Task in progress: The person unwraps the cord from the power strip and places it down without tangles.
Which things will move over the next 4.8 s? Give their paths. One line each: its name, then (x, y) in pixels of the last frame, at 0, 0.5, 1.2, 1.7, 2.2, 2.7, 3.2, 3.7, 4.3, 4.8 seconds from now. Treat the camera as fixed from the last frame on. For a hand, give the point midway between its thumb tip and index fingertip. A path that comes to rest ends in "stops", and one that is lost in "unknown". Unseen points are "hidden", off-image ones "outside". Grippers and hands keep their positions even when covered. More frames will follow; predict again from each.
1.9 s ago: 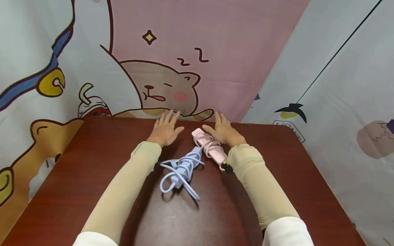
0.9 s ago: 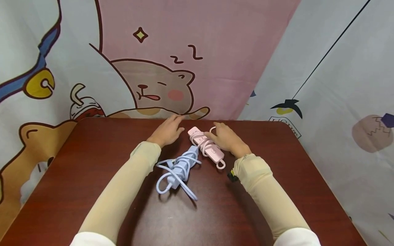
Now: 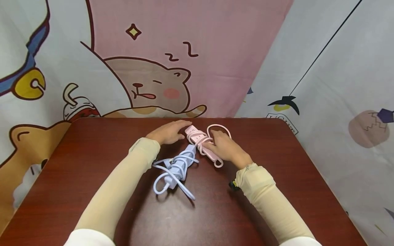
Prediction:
pink power strip with cord: (203, 143) (203, 143) (203, 143) (203, 142) (201, 140) (199, 139) (195, 135) (193, 127) (192, 120) (192, 117)
left hand: (192, 129) (193, 130) (194, 130) (194, 131) (192, 132) (189, 133) (186, 132) (181, 123) (178, 116) (175, 113)
right hand: (211, 137) (213, 143) (214, 148) (215, 146) (213, 144) (211, 143) (210, 138) (208, 130) (208, 122) (209, 120)

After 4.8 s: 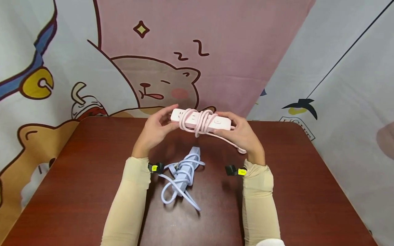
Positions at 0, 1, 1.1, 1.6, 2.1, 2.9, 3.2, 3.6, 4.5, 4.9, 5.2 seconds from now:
pink power strip with cord: (201, 120) (199, 120) (199, 119) (198, 119) (196, 117) (193, 114) (192, 113) (192, 113) (192, 117) (193, 121) (193, 125)
right hand: (219, 123) (221, 122) (221, 121) (221, 121) (226, 117) (197, 128) (196, 129) (199, 127) (214, 113) (219, 114) (222, 116)

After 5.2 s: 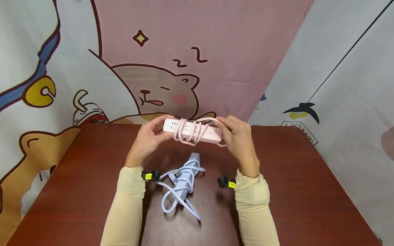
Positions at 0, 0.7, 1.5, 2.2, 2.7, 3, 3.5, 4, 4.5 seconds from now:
pink power strip with cord: (192, 131) (186, 128) (181, 124) (178, 120) (178, 118) (176, 117) (177, 117) (178, 118) (180, 120)
left hand: (178, 126) (170, 124) (165, 121) (162, 119) (161, 116) (160, 116) (161, 116) (162, 117) (166, 118)
right hand: (220, 121) (227, 121) (226, 124) (223, 129) (223, 132) (221, 135) (221, 137) (220, 137) (224, 132)

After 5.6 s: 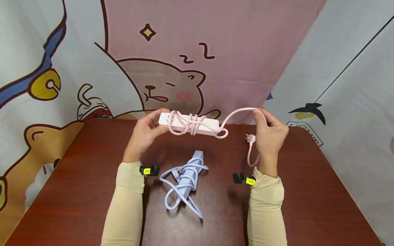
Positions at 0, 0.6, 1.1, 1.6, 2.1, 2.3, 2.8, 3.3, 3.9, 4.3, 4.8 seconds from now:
pink power strip with cord: (189, 124) (190, 128) (185, 125) (181, 117) (175, 111) (175, 110) (176, 110) (170, 107) (174, 110) stops
left hand: (174, 119) (175, 122) (169, 118) (164, 114) (159, 110) (159, 110) (161, 110) (155, 109) (160, 111) stops
right hand: (261, 108) (268, 112) (266, 122) (257, 133) (252, 141) (251, 143) (246, 151) (249, 151) (249, 155) (250, 153) (246, 136)

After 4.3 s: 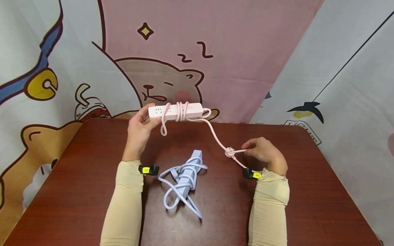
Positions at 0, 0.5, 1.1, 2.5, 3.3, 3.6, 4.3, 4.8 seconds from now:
right hand: (249, 152) (245, 135) (215, 124) (210, 124) (216, 131) (222, 133) (225, 125) (236, 113)

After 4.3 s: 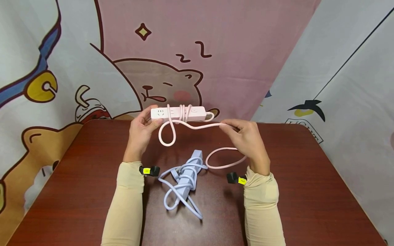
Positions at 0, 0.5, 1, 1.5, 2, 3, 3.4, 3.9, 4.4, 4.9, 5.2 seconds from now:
pink power strip with cord: (179, 114) (182, 116) (182, 118) (181, 120) (176, 120) (167, 111) (166, 109) stops
left hand: (163, 113) (167, 115) (167, 115) (167, 115) (161, 110) (150, 106) (149, 106) (151, 106) (151, 106) (149, 106) (152, 107)
right hand: (225, 125) (236, 113) (252, 109) (264, 109) (267, 113) (261, 124) (252, 133) (246, 142) (242, 143) (253, 134) (264, 125)

